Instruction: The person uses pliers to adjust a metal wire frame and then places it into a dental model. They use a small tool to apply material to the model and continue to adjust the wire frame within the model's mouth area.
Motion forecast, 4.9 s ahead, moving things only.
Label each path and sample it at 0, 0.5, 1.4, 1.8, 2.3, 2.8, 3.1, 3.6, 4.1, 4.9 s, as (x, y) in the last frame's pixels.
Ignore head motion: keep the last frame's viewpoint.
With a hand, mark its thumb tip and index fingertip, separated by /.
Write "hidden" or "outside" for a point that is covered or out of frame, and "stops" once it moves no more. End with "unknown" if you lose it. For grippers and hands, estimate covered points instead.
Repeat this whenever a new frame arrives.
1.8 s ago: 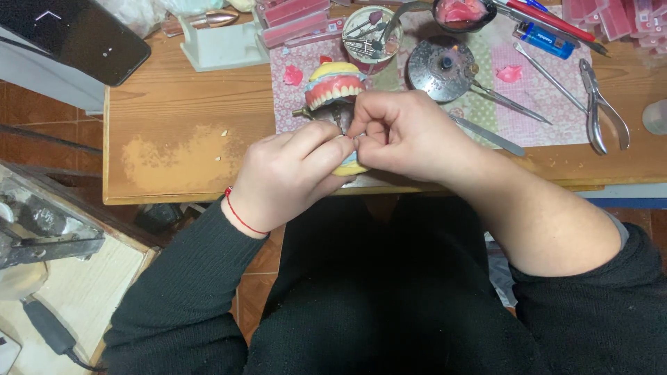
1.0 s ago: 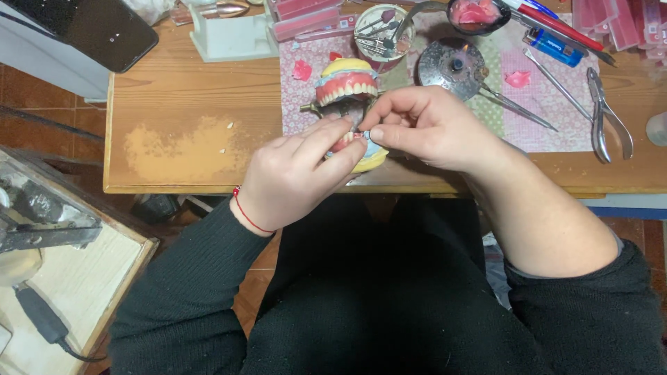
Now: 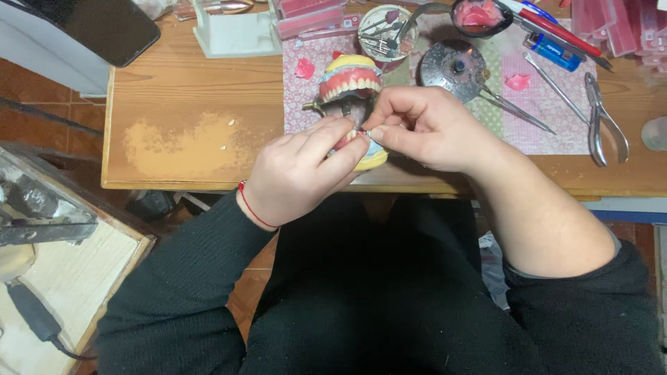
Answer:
thin metal wax spatula: (515, 109) (515, 109) (508, 109) (533, 121) (531, 87) (550, 43) (542, 43) (529, 69) (510, 101) (436, 172)
left hand: (356, 164)/(361, 138) (355, 174)/(349, 133) (352, 178)/(346, 131) (367, 178)/(355, 130) (374, 176)/(360, 129) (374, 179)/(360, 128) (375, 178)/(362, 128) (374, 177)/(362, 128) (368, 175)/(361, 129) (371, 170)/(357, 127)
right hand: (375, 134)/(375, 135) (393, 138)/(386, 124) (531, 128)/(529, 134) (535, 130)/(548, 111) (542, 78)/(516, 73) (577, 35)/(551, 45) (574, 36)/(545, 45) (559, 59)/(534, 63) (538, 92)/(510, 98) (452, 178)/(439, 165)

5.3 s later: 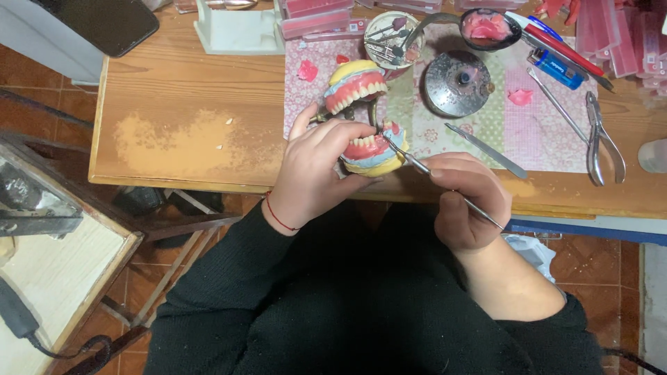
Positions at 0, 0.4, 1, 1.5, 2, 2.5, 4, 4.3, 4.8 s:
thin metal wax spatula: (442, 180) (444, 188) (436, 197) (531, 103) (532, 100) (535, 101) (454, 139) (577, 65) (561, 64)
right hand: (450, 188)/(441, 175) (449, 197)/(441, 180) (443, 203)/(434, 189) (562, 91)/(530, 94) (560, 91)/(529, 96) (565, 95)/(530, 95) (474, 136)/(450, 138) (587, 57)/(562, 59) (582, 50)/(553, 49)

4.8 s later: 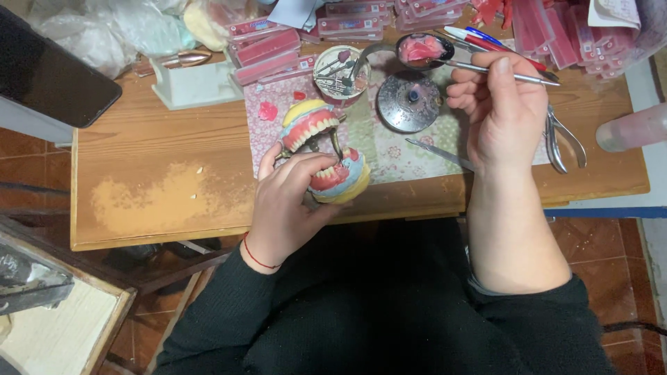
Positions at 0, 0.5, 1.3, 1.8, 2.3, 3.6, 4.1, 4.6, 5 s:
hinged dental model with pink wax gums: (325, 151) (325, 150) (320, 152) (317, 153) (317, 154) (317, 154) (321, 152) (316, 146) (309, 152)
thin metal wax spatula: (494, 72) (491, 83) (416, 178) (396, 207) (402, 211) (380, 219) (503, 92) (494, 128) (470, 136)
left hand: (346, 203)/(331, 162) (342, 204)/(331, 161) (342, 201)/(329, 162) (342, 201)/(327, 163) (344, 203)/(327, 165) (341, 202)/(326, 164) (340, 197)/(329, 162) (328, 192)/(316, 161) (312, 210)/(279, 162)
right hand: (508, 58)/(484, 59) (508, 68)/(481, 70) (424, 178)/(402, 175) (388, 207)/(381, 196) (392, 209)/(384, 197) (364, 217)/(362, 205) (507, 83)/(494, 86) (494, 151)/(496, 111) (464, 145)/(464, 136)

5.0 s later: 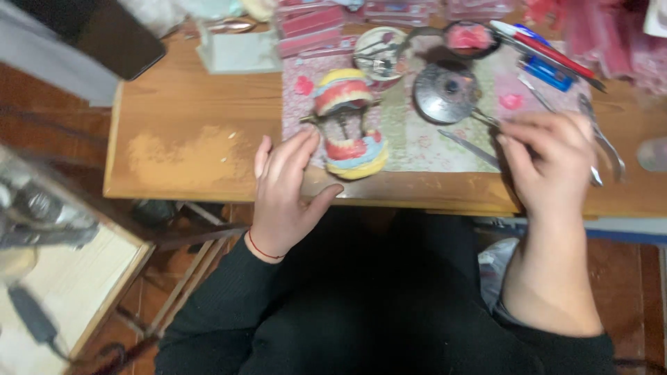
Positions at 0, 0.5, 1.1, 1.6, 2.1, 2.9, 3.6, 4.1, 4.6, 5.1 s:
small ivory denture tooth: (231, 134) (231, 134) (269, 151) (313, 170) (350, 180) hidden hidden hidden hidden hidden
small ivory denture tooth: (223, 158) (223, 158) (223, 158) (223, 158) (223, 158) (223, 158) (291, 140) (363, 120) (363, 131) (360, 134)
left hand: (338, 187)/(313, 134) (198, 164)/(195, 163) (236, 144)/(233, 144) (303, 173)/(305, 167) (346, 185)/(346, 184) (208, 145)/(204, 135) (296, 154)/(286, 148) (357, 141)/(352, 120) (369, 175)/(331, 124) (368, 173)/(335, 124)
right hand: (501, 139)/(503, 129) (515, 158)/(515, 158) (513, 154)/(511, 154) (407, 177)/(406, 170) (355, 185)/(364, 160) (439, 149)/(441, 146) (369, 154)/(365, 145) (372, 116)/(368, 116) (372, 124)/(368, 128) (370, 131)/(367, 130)

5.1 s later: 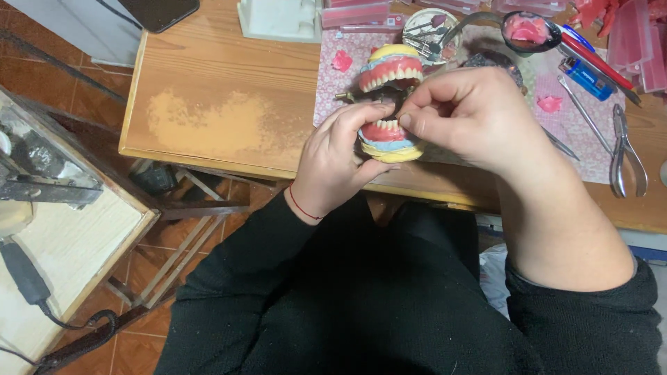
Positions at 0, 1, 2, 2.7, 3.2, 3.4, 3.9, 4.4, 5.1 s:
left hand: (399, 164)/(378, 109) (400, 164)/(382, 110) (395, 160)/(381, 113) (398, 162)/(377, 113) (401, 160)/(379, 113) (399, 161)/(377, 116) (394, 159)/(377, 115) (393, 162)/(377, 115) (404, 176)/(401, 116)
right hand: (409, 120)/(405, 120) (417, 112)/(404, 115) (410, 128)/(405, 125) (409, 128)/(406, 129) (413, 127)/(401, 129) (413, 131)/(404, 133) (408, 131)/(406, 132) (409, 131)/(408, 130) (429, 147)/(421, 130)

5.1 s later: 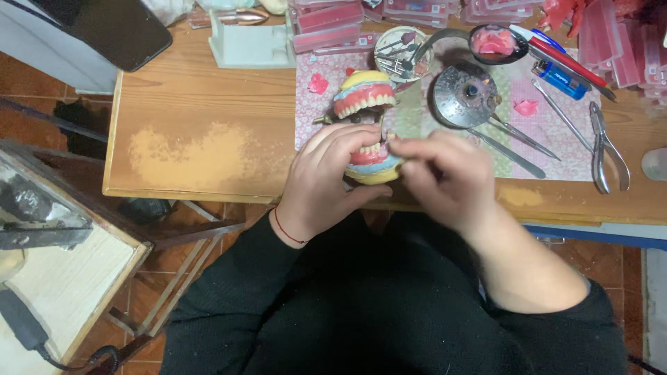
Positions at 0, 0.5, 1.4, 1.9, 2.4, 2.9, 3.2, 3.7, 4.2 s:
left hand: (386, 191)/(376, 135) (381, 179)/(375, 138) (383, 175)/(374, 139) (383, 175)/(373, 138) (390, 183)/(372, 128) (388, 182)/(370, 126) (388, 177)/(369, 123) (384, 172)/(367, 122) (382, 172)/(365, 121)
right hand: (408, 161)/(399, 145) (389, 184)/(383, 159) (389, 187)/(382, 160) (388, 186)/(380, 159) (493, 142)/(501, 136) (447, 150)/(450, 142) (441, 141)/(448, 136) (389, 141)/(382, 142) (389, 145)/(388, 141)

